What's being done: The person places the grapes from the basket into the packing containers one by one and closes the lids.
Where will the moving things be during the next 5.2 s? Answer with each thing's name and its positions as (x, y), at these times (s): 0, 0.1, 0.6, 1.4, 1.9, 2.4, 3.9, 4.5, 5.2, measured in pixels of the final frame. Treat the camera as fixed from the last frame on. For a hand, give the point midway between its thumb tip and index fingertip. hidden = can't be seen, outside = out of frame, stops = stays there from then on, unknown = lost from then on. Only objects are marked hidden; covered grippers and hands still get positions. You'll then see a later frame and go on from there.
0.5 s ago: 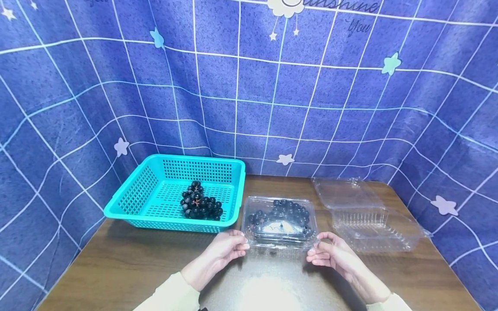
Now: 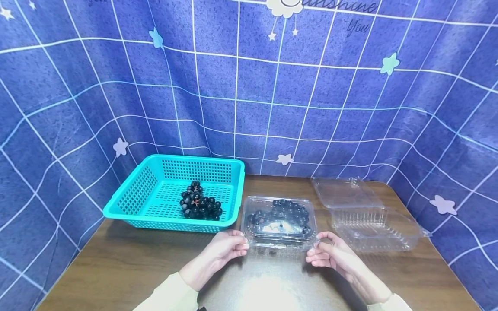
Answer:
clear plastic container filled with grapes: (279, 222) (279, 222) (279, 222) (278, 222) (278, 222) (278, 222) (278, 220) (277, 217) (277, 209)
left hand: (241, 239) (241, 239) (240, 239) (231, 240) (220, 228) (212, 227) stops
right hand: (310, 242) (310, 242) (312, 240) (314, 236) (300, 236) (284, 240) (278, 237) (278, 234) (278, 225)

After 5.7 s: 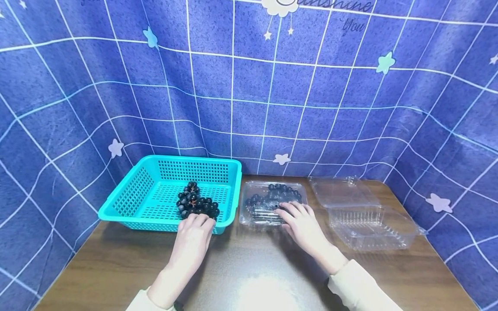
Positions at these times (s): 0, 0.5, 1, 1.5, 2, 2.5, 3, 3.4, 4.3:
clear plastic container filled with grapes: (274, 204) (273, 200) (272, 195) (272, 191) (274, 187) (274, 183) stops
right hand: (273, 218) (273, 213) (272, 208) (272, 202) (273, 197) (273, 193) (274, 191) (275, 192) (280, 186)

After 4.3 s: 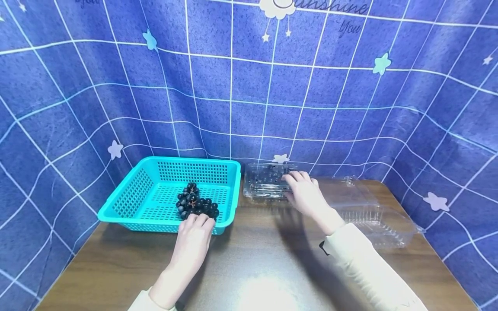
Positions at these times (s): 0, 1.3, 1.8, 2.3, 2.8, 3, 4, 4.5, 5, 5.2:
right hand: (279, 186) (325, 165) (342, 171) (355, 181) (366, 190) (367, 193) (380, 212) (384, 216) unknown

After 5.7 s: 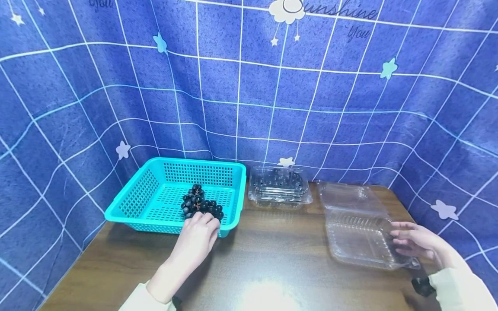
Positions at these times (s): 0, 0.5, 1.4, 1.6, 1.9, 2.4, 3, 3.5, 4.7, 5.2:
clear plastic clamshell container: (360, 222) (357, 221) (357, 218) (355, 216) (353, 212) (343, 206) (327, 205) (308, 206) (289, 213) (284, 216)
left hand: (213, 229) (213, 226) (210, 209) (211, 207) (211, 208) (212, 209) (213, 212) (212, 208) (212, 202) (214, 198)
right hand: (388, 231) (388, 232) (392, 227) (392, 224) (390, 221) (379, 217) (360, 215) (342, 215) (321, 225) (313, 230)

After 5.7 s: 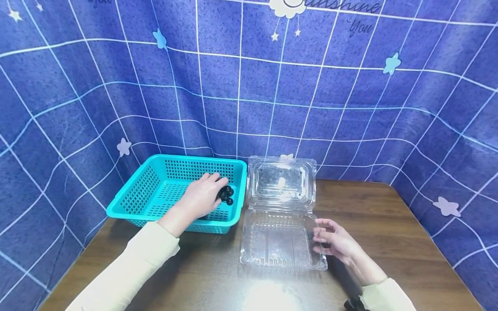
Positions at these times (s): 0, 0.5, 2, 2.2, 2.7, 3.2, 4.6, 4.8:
bunch of dark grapes: (221, 195) (230, 197) (264, 217) (267, 221) (273, 231) (275, 241) (271, 251) (271, 251)
left hand: (219, 190) (227, 193) (260, 213) (264, 217) (270, 226) (272, 236) (267, 248) (268, 247)

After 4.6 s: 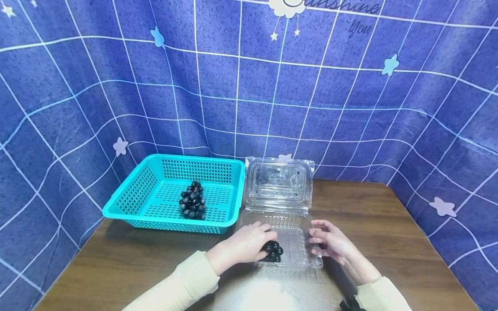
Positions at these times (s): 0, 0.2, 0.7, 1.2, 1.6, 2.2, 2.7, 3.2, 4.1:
left hand: (266, 248) (266, 248) (265, 245) (261, 237) (256, 225) (239, 203) (225, 195) (214, 194) (201, 199)

